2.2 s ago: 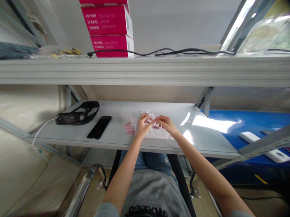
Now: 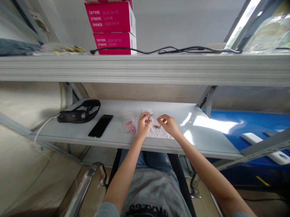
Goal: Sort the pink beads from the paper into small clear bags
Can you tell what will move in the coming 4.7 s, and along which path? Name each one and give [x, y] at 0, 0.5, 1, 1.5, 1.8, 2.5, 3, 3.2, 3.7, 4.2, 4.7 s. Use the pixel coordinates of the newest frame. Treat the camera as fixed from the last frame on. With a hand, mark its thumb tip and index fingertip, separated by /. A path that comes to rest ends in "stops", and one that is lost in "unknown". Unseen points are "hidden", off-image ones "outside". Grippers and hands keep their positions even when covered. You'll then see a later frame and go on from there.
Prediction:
small clear zip bag: [153, 121] [157, 118] [157, 118] [157, 118] [157, 118] [159, 119] [157, 117] [150, 114] [146, 113] stops
left hand: [150, 120]/[153, 116] [152, 120]/[151, 113] [153, 119]/[150, 113] [155, 119]/[154, 115] [155, 116]/[154, 112] [161, 118]/[161, 114] [153, 113]/[154, 112] [152, 114]/[150, 109] [153, 120]/[150, 114] [151, 117]/[150, 115] [149, 115]/[151, 111]
right hand: [159, 120]/[158, 121] [160, 116]/[157, 118] [163, 114]/[162, 118] [164, 114]/[160, 116] [164, 115]/[162, 117] [163, 116]/[163, 121] [163, 115]/[166, 122] [161, 115]/[164, 122] [155, 122]/[156, 123] stops

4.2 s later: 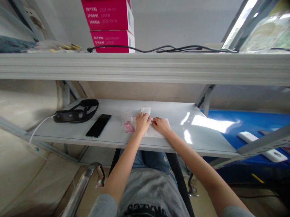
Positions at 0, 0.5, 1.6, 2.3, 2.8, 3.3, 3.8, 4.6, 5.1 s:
small clear zip bag: hidden hidden [125, 117] [141, 112] [135, 112] [132, 113] [153, 117] [156, 121] [158, 122]
left hand: [149, 116]/[148, 115] [148, 115]/[149, 111] [124, 119]/[121, 115] [136, 110]/[138, 108] [130, 111]/[131, 109] [127, 110]/[126, 111] [151, 113]/[150, 115] [157, 116]/[157, 120] [157, 120]/[156, 123]
right hand: [153, 121]/[153, 123] [152, 121]/[153, 123] [158, 115]/[159, 119] [163, 114]/[160, 113] [159, 118]/[156, 116] [158, 118]/[155, 117] [158, 118]/[156, 120] [159, 118]/[156, 119] [162, 119]/[161, 120]

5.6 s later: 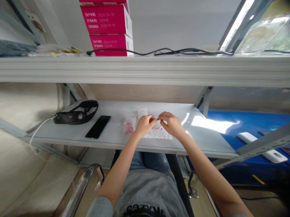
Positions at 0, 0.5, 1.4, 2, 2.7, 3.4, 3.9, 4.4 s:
small clear zip bag: [156, 123] [154, 120] [155, 121] [156, 122] [154, 115] [143, 112] stops
left hand: [154, 120]/[154, 124] [147, 120]/[145, 118] [156, 124]/[155, 118] [156, 116]/[156, 118] [148, 112]/[149, 112] [151, 120]/[147, 115] [145, 118]/[142, 114] [132, 127]/[131, 124]
right hand: [162, 121]/[158, 121] [160, 120]/[155, 118] [161, 114]/[161, 120] [160, 116]/[161, 123] [162, 114]/[164, 122] [154, 122]/[155, 124] stops

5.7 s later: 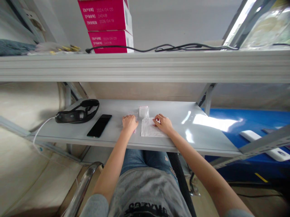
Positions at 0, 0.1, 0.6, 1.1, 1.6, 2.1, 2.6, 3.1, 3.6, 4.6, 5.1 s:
small clear zip bag: [132, 118] [132, 118] [132, 115] [153, 117] [152, 117] [157, 117] [157, 121] [157, 123] [157, 122] [154, 119] [154, 119]
left hand: [136, 122]/[134, 121] [137, 122]/[135, 122] [135, 117]/[135, 118] [147, 114]/[148, 115] [146, 113]/[146, 114] [159, 116]/[158, 118] [158, 118]/[157, 124] [156, 121]/[156, 124] [155, 121]/[155, 126] [149, 122]/[147, 120] [149, 122]/[147, 120]
right hand: [154, 119]/[155, 121] [155, 119]/[156, 120] [161, 116]/[160, 115] [161, 114]/[159, 118] [159, 118]/[157, 119] [160, 116]/[159, 117] [158, 121]/[159, 123] [160, 119]/[159, 120] [163, 118]/[158, 118] [158, 115]/[156, 117] [160, 114]/[154, 118]

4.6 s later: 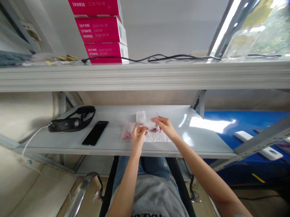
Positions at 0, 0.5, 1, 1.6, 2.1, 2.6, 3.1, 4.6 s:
small clear zip bag: [150, 124] [150, 124] [150, 124] [152, 125] [152, 127] [150, 126] [139, 115] [139, 117]
left hand: [146, 127]/[143, 125] [146, 128]/[143, 125] [152, 132]/[144, 123] [154, 132]/[149, 121] [151, 122]/[151, 122] [146, 125]/[147, 124] [146, 125]/[143, 117] [146, 126]/[144, 118]
right hand: [154, 120]/[152, 122] [156, 119]/[150, 123] [156, 120]/[156, 125] [156, 121]/[157, 126] [154, 121]/[157, 128] [156, 121]/[159, 127] [152, 119]/[157, 125] [151, 125]/[152, 126]

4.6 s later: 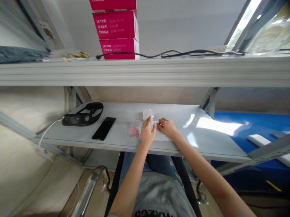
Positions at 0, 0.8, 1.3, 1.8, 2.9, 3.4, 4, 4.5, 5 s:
small clear zip bag: hidden hidden hidden [136, 119] [160, 119] [156, 118] [155, 118] [155, 120] [156, 121]
left hand: [154, 124]/[151, 116] [150, 121]/[148, 114] [152, 123]/[150, 117] [142, 123]/[142, 116] [152, 116]/[151, 112] [153, 118]/[152, 116] [157, 119]/[155, 121] [159, 121]/[157, 123] [159, 121]/[158, 125]
right hand: [158, 124]/[159, 125] [151, 112]/[152, 114] [152, 115]/[151, 115] [171, 118]/[169, 119] [166, 120]/[161, 123] [162, 116]/[159, 120] [159, 120]/[157, 122] [161, 120]/[160, 122] [160, 122]/[158, 124]

